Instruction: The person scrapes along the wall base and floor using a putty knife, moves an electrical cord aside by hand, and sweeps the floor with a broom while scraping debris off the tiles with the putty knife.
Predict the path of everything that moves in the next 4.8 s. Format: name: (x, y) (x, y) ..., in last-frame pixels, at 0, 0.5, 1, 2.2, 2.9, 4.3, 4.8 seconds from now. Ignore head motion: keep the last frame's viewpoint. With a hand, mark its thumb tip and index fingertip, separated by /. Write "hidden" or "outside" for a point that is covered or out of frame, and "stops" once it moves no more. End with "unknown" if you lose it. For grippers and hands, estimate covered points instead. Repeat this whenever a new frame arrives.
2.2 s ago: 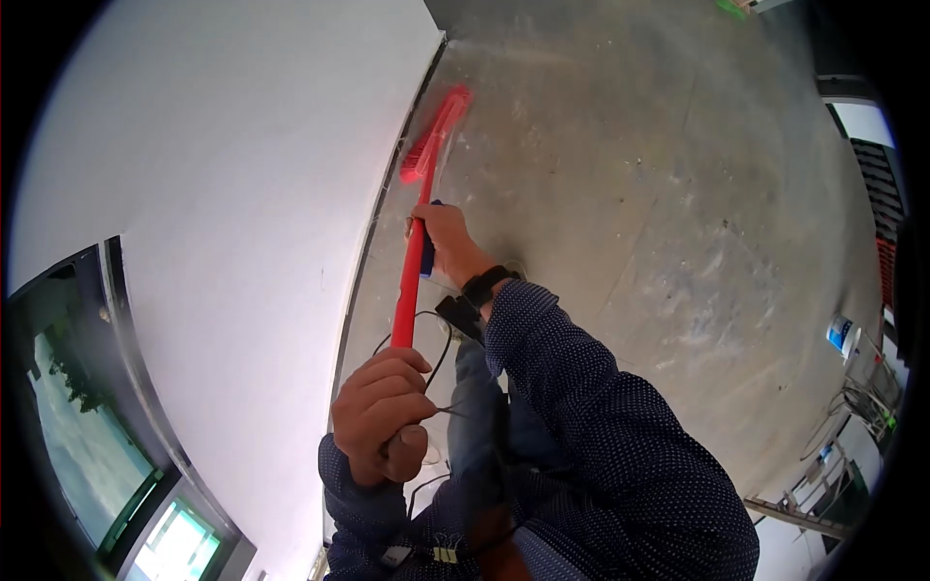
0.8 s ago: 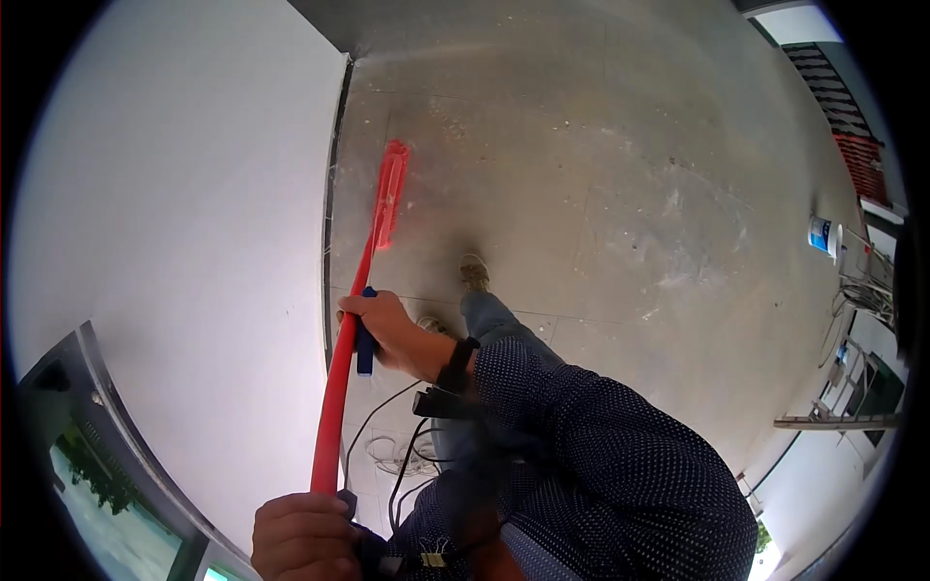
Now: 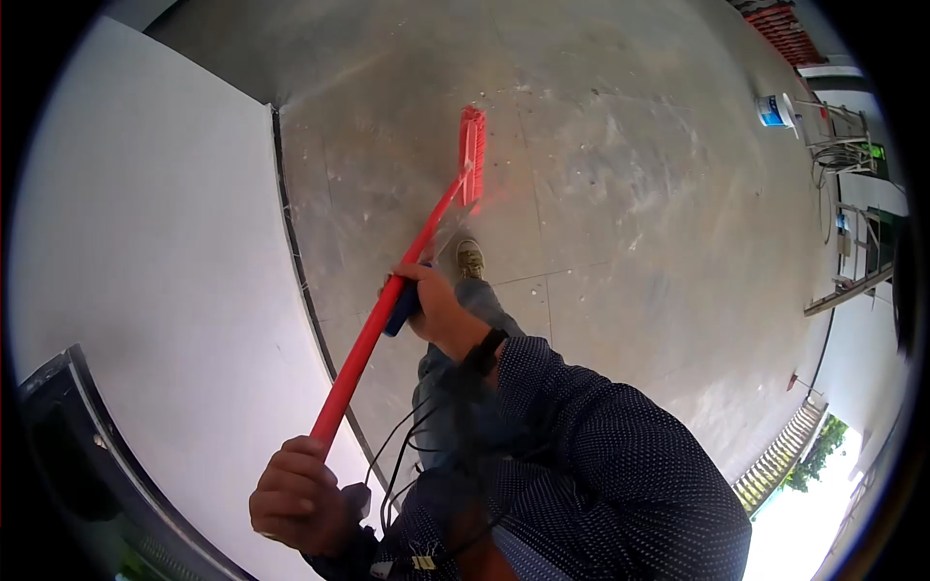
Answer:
red broom: (403, 270) (468, 270) (644, 136) (659, 249) (763, 257) (757, 372) (691, 454)
putty knife with blue handle: (424, 267) (425, 296) (610, 145) (609, 268) (722, 238) (722, 350) (659, 453)
left hand: (279, 503)/(308, 498) (590, 319)/(577, 356) (696, 173)/(682, 198) (726, 193)/(711, 201) (842, 305)/(828, 296) (807, 412)/(800, 392) (729, 449)/(722, 444)
right hand: (397, 264)/(394, 269) (405, 299)/(404, 300) (594, 140)/(594, 144) (603, 247)/(599, 249) (726, 223)/(721, 225) (729, 336)/(727, 338) (664, 443)/(662, 444)

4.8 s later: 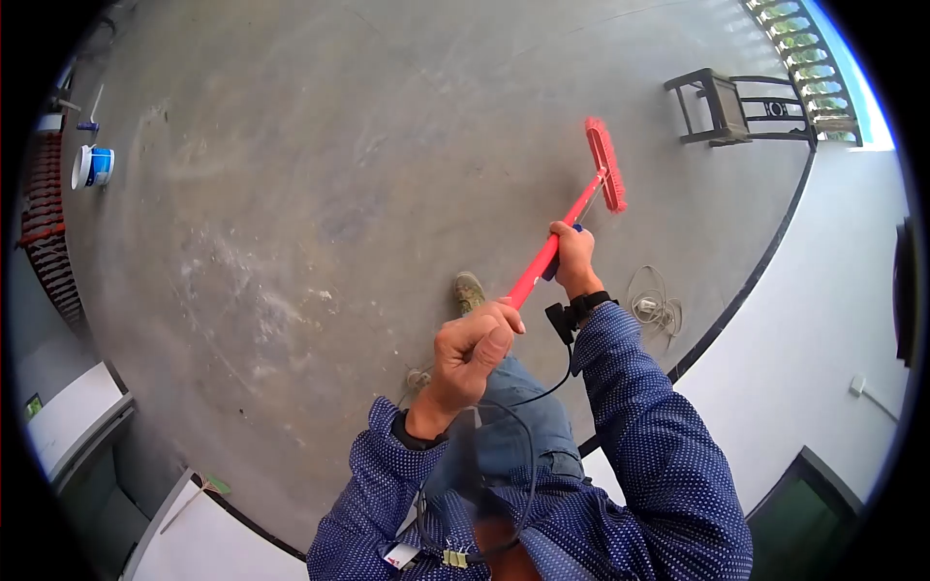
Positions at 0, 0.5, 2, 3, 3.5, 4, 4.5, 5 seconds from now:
red broom: (558, 238) (329, 276) (308, 279) (313, 292) (310, 303) (311, 281) (354, 150) (435, 214)
putty knife with blue handle: (574, 229) (332, 272) (496, 206) (496, 190) (478, 184) (529, 217) (444, 209) (478, 161)
left hand: (503, 329)/(495, 356) (225, 413)/(259, 456) (172, 352)/(195, 367) (173, 360)/(204, 380) (183, 400)/(207, 417) (199, 359)/(218, 378) (312, 201)/(333, 247) (403, 243)/(394, 250)
right hand: (552, 224)/(554, 231) (312, 292)/(319, 300) (500, 218)/(504, 202) (502, 197)/(501, 187) (484, 189)/(483, 182) (532, 220)/(536, 218) (452, 235)/(460, 242) (464, 180)/(466, 192)

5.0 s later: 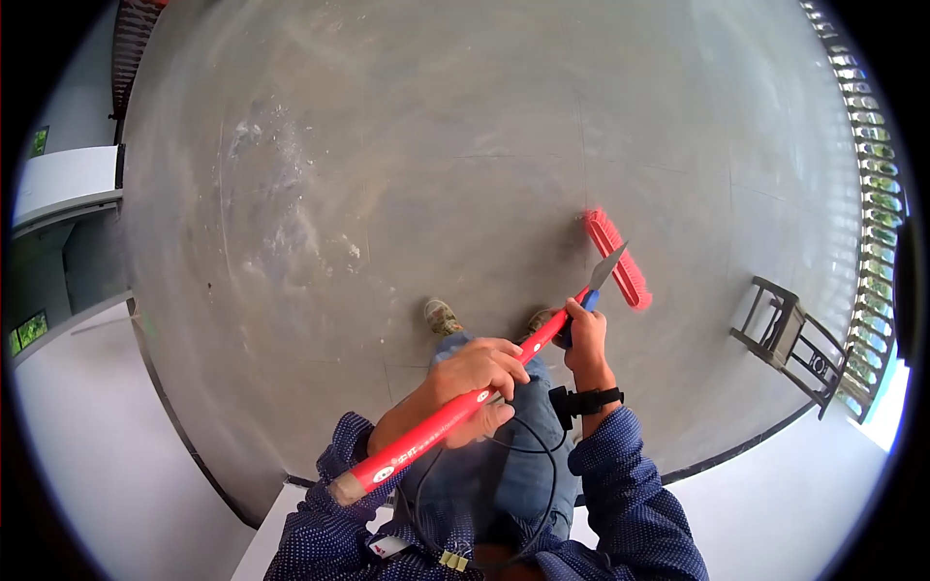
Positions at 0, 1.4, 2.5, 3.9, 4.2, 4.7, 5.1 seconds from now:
red broom: (538, 340) (227, 340) (147, 280) (128, 316) (118, 275) (115, 247) (153, 339)
putty knife with blue handle: (593, 290) (266, 297) (198, 265) (178, 322) (155, 267) (139, 217) (167, 321)
left hand: (521, 413)/(502, 397) (172, 488)/(189, 491) (66, 374)/(76, 375) (52, 336)/(63, 334) (62, 306)/(66, 308) (83, 306)/(95, 298) (126, 374)/(138, 368)
right hand: (570, 297)/(562, 307) (270, 329)/(281, 328) (204, 284)/(210, 281) (175, 344)/(177, 345) (159, 289)/(159, 288) (147, 237)/(149, 238) (171, 345)/(178, 348)

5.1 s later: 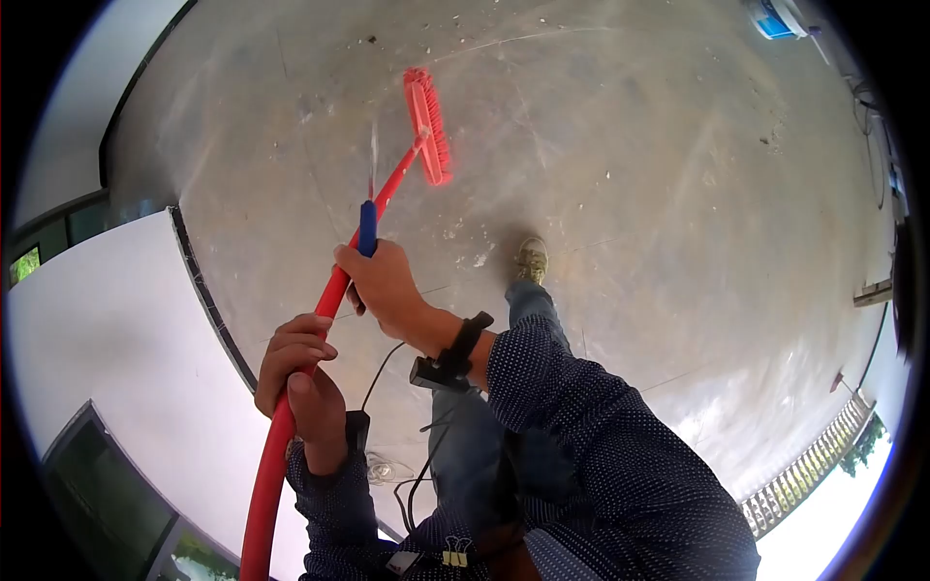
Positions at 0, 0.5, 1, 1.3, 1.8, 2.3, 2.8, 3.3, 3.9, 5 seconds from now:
red broom: (349, 259) (276, 383) (362, 299) (390, 288) (396, 306) stops
putty knife with blue handle: (369, 200) (488, 335) (533, 296) (534, 295) (528, 299) (523, 285) (518, 282) (499, 267) (505, 274) (528, 254)
left hand: (297, 378)/(320, 361) (223, 400)/(242, 414) (333, 292)/(340, 307) (375, 269)/(373, 273) (388, 289)/(382, 291) (385, 290)/(378, 290) (383, 295)/(378, 295) (376, 297)/(373, 297) (370, 298)/(358, 293) (369, 300)/(366, 300)
right hand: (339, 250)/(344, 267) (483, 357)/(497, 346) (536, 316)/(542, 296) (534, 316)/(538, 299) (530, 314)/(535, 297) (527, 301)/(530, 285) (517, 303)/(521, 285) (494, 276)/(498, 263) (498, 281)/(504, 270) (522, 259)/(526, 249)

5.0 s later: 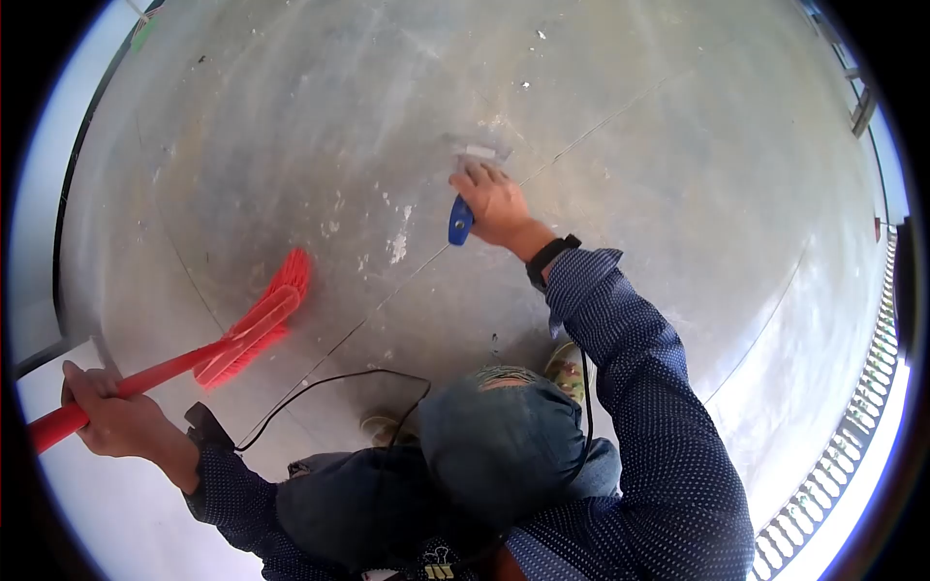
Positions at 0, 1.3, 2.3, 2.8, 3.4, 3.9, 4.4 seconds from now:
putty knife with blue handle: (468, 192) (504, 273) (512, 236) (524, 164) (592, 258) (611, 183) (575, 135)
right hand: (464, 207)/(456, 181) (499, 289)/(491, 269) (505, 244)/(501, 230) (515, 172)/(510, 161) (580, 259)/(578, 246) (599, 185)/(598, 177) (564, 144)/(559, 135)

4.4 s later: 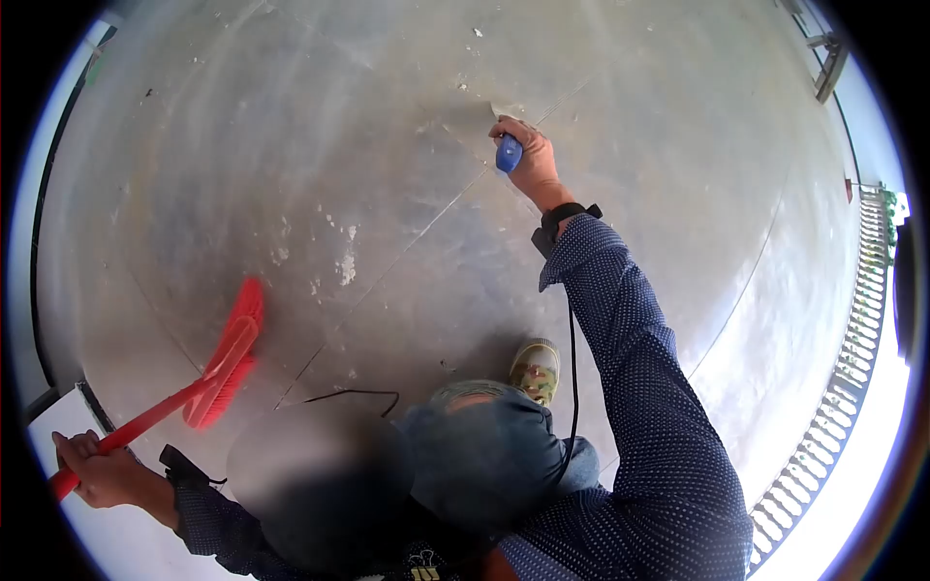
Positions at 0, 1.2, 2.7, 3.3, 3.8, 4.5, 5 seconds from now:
red broom: (135, 427) (129, 434) (131, 440) (128, 439) (124, 444) (125, 451) (137, 466)
putty knife with blue handle: (510, 137) (419, 177) (369, 210) (372, 159) (323, 174) (286, 202) (282, 185)
left hand: (63, 434)/(68, 431) (73, 442)/(75, 440) (77, 462)/(87, 465) (77, 459)/(87, 464) (79, 460)/(90, 465) (86, 468)/(95, 471) (101, 496)/(113, 500)
right hand: (499, 147)/(493, 139) (405, 174)/(407, 161) (359, 215)/(355, 197) (356, 170)/(353, 151) (314, 181)/(308, 167) (281, 215)/(274, 200) (275, 197)/(270, 184)

